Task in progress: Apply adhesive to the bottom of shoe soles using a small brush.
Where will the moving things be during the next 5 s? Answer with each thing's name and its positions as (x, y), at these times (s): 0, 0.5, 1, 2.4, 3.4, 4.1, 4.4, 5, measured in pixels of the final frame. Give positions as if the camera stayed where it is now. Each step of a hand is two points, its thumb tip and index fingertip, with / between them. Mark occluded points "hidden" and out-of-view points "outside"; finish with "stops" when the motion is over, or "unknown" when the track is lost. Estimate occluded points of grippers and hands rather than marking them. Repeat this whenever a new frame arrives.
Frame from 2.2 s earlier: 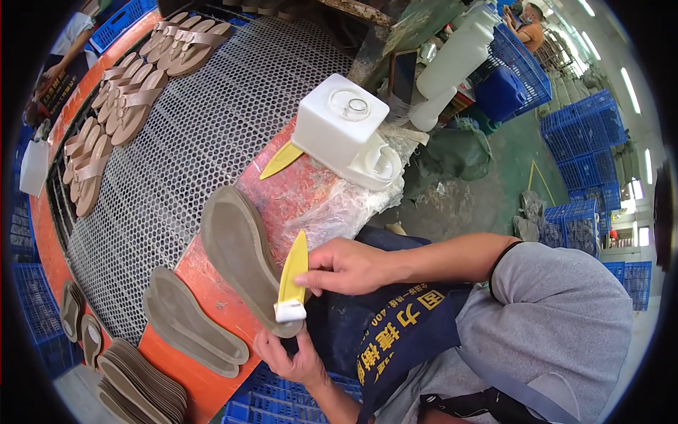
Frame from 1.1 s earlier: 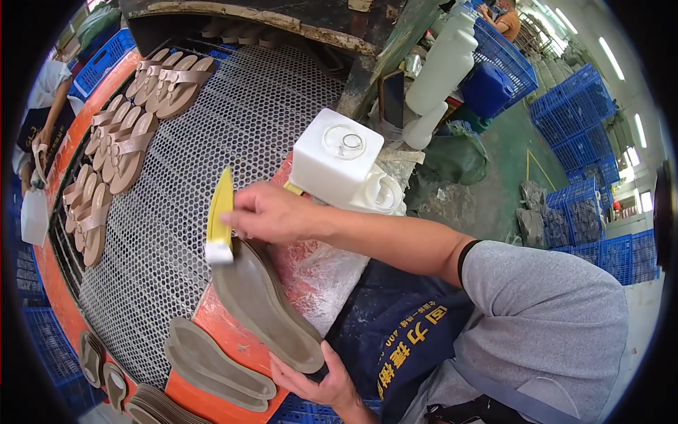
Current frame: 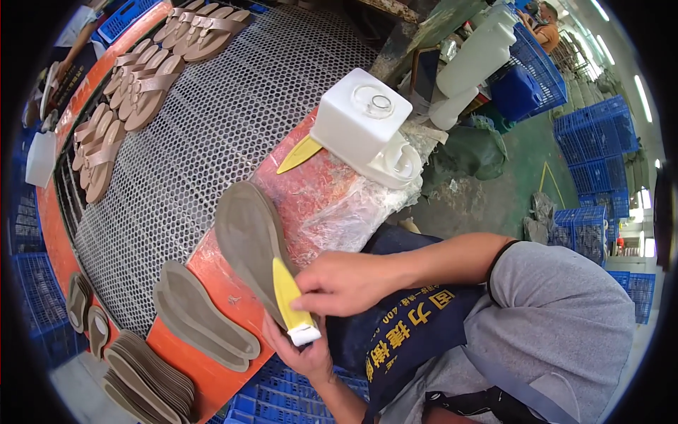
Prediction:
yellow brush with white pad: (291, 301) (321, 208) (261, 213) (287, 250) (219, 174) (232, 178) (248, 215) (300, 302)
gray-brown shoe sole: (256, 252) (253, 247) (200, 319) (199, 325) (199, 325) (199, 325) hidden hidden
gray-brown shoe sole: hidden hidden (264, 266) (264, 266) (257, 271) (221, 300) (200, 327) (200, 327)
left hand: (320, 319)/(270, 311) (290, 284)/(241, 279) (217, 354)/(189, 355) (290, 341)/(287, 328) (302, 317)/(245, 319) (267, 340)/(216, 355) (270, 354)/(253, 345) (294, 341)/(289, 333)
right hand: (301, 304)/(316, 304) (330, 211)/(330, 228) (271, 218)/(277, 233) (298, 256)/(310, 272) (229, 167)/(238, 183) (239, 188)/(252, 207) (257, 223)/(270, 238) (309, 306)/(325, 312)

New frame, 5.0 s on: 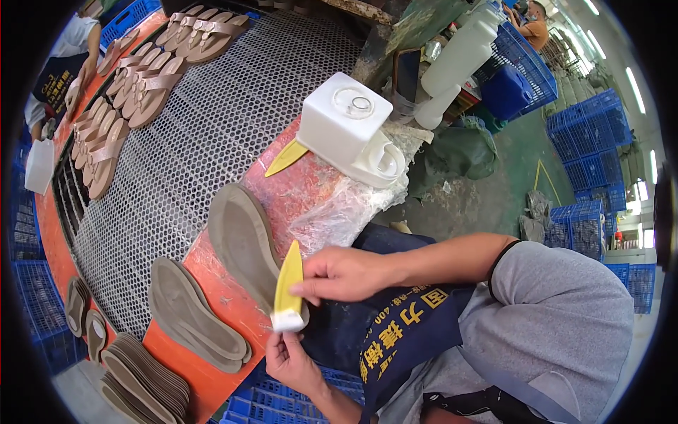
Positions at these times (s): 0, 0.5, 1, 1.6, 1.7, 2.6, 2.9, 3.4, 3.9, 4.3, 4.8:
yellow brush with white pad: (289, 286) (301, 231) (256, 195) (218, 179) (210, 164) (255, 167) (322, 185) (407, 163) (388, 156) (427, 150) (229, 210)
gray-brown shoe sole: (250, 252) (250, 252) (250, 252) (244, 257) (243, 254) (210, 288) (195, 310) (188, 316) stops
left hand: (286, 332)/(280, 324) (287, 331)/(281, 325) (272, 325)/(247, 316) (290, 302)/(239, 299) (288, 303)/(238, 301) (255, 323)/(210, 325) (220, 338)/(183, 347) (273, 295)/(241, 278) (279, 290)/(240, 279) (277, 298)/(242, 282) (304, 319)/(233, 318)
right hand: (297, 289)/(313, 297) (305, 251)/(316, 266) (266, 187)/(272, 205) (225, 177)/(236, 191) (217, 168)/(226, 183) (264, 173)/(263, 190) (331, 195)/(329, 211) (413, 173)/(413, 185) (391, 168)/(396, 177) (427, 159)/(426, 176) (236, 215)/(251, 229)

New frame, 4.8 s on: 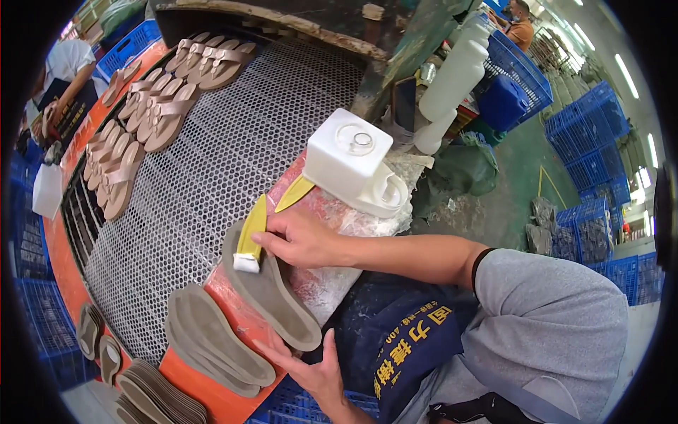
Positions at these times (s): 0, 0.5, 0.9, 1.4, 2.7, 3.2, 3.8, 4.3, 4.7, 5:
yellow brush with white pad: (252, 233) (253, 240) (293, 315) (304, 299) (226, 200) (204, 224) (246, 249) (292, 331) (299, 314) (296, 283)
gray-brown shoe sole: (270, 290) (270, 290) (270, 290) (270, 290) (263, 295) (261, 302) (212, 349) stops
left hand: (326, 336)/(257, 338) (323, 336)/(258, 340) (321, 336)/(259, 345) (319, 338)/(255, 350) (305, 336)/(240, 351) (302, 339)/(236, 355) (266, 385)/(221, 410) (281, 386)/(235, 399) stops
right hand: (259, 238)/(273, 251) (261, 247)/(272, 261) (302, 321)/(317, 329) (314, 304)/(329, 309) (232, 213)/(244, 226) (214, 230)/(230, 241) (256, 257)/(269, 271) (298, 332)/(315, 338) (315, 324)/(334, 327) (306, 296)/(321, 307)

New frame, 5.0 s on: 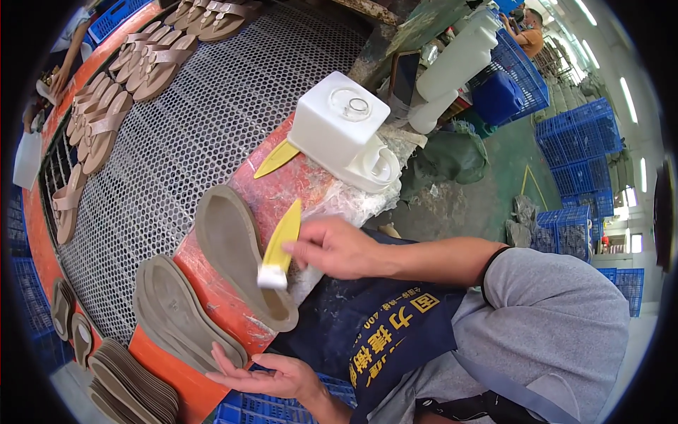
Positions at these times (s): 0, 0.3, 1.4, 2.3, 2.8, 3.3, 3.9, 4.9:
yellow brush with white pad: (281, 244) (257, 225) (201, 234) (261, 181) (268, 196) (233, 253) (274, 293) (246, 170)
gray-brown shoe sole: (239, 257) (239, 257) (245, 273) (232, 272) (187, 309) (181, 319) stops
left hand: (255, 360)/(207, 370) (271, 336)/(213, 352) (292, 313)/(221, 330) (280, 324)/(219, 333) (233, 357)/(191, 362) (301, 316)/(256, 315) (292, 322)/(256, 322) (286, 310)/(222, 329)
right hand: (291, 258)/(305, 272) (265, 229)/(274, 247) (207, 232)/(224, 234) (268, 189)/(269, 213) (277, 199)/(278, 225) (242, 259)/(258, 269) (285, 298)/(304, 301) (253, 176)/(254, 195)

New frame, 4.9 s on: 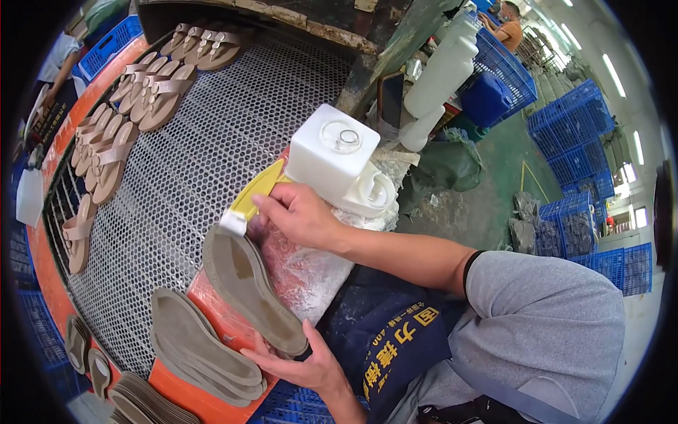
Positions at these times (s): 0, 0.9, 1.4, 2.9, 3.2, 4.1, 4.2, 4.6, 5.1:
yellow brush with white pad: (253, 197) (212, 269) (207, 209) (395, 180) (415, 180) (233, 246) (236, 261) (278, 338) (286, 331)
gray-brown shoe sole: (251, 291) (257, 306) (246, 295) (188, 371) stops
left hand: (302, 326)/(242, 349) (300, 341)/(245, 358) (299, 342)/(245, 359) (212, 356)/(168, 380) (281, 347)/(226, 348) (310, 350)/(243, 365) (310, 349)/(245, 362) (308, 353)/(247, 371) (302, 362)/(248, 379)
right hand: (260, 202)/(262, 220) (203, 240)/(219, 249) (215, 212)/(226, 228) (401, 189)/(404, 202) (421, 184)/(417, 201) (243, 263)/(256, 277) (245, 270)/(258, 282) (283, 328)/(296, 336) (308, 342)/(324, 342)

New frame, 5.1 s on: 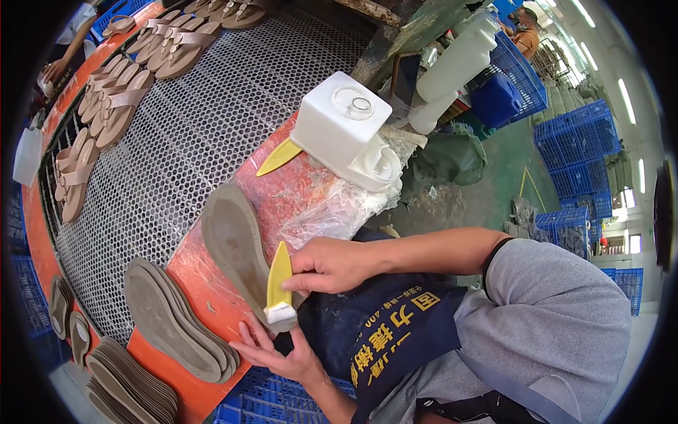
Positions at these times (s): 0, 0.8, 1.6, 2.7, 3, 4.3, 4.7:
yellow brush with white pad: (280, 284) (260, 172) (234, 147) (252, 163) (291, 193) (302, 189) (289, 194)
gray-brown shoe sole: (242, 252) (242, 252) (240, 263) (230, 245) (235, 254) (175, 328) (164, 328)
left hand: (290, 327)/(232, 338) (309, 302)/(224, 317) (284, 315)/(215, 325) (257, 275)/(192, 269) (256, 283)/(192, 283) (244, 367)/(182, 365) (172, 346)/(134, 360)
right hand: (302, 298)/(317, 301) (267, 171)/(270, 192) (238, 161)/(244, 182) (260, 187)/(251, 173) (294, 212)/(277, 184) (305, 320)/(285, 305) (286, 211)/(268, 199)

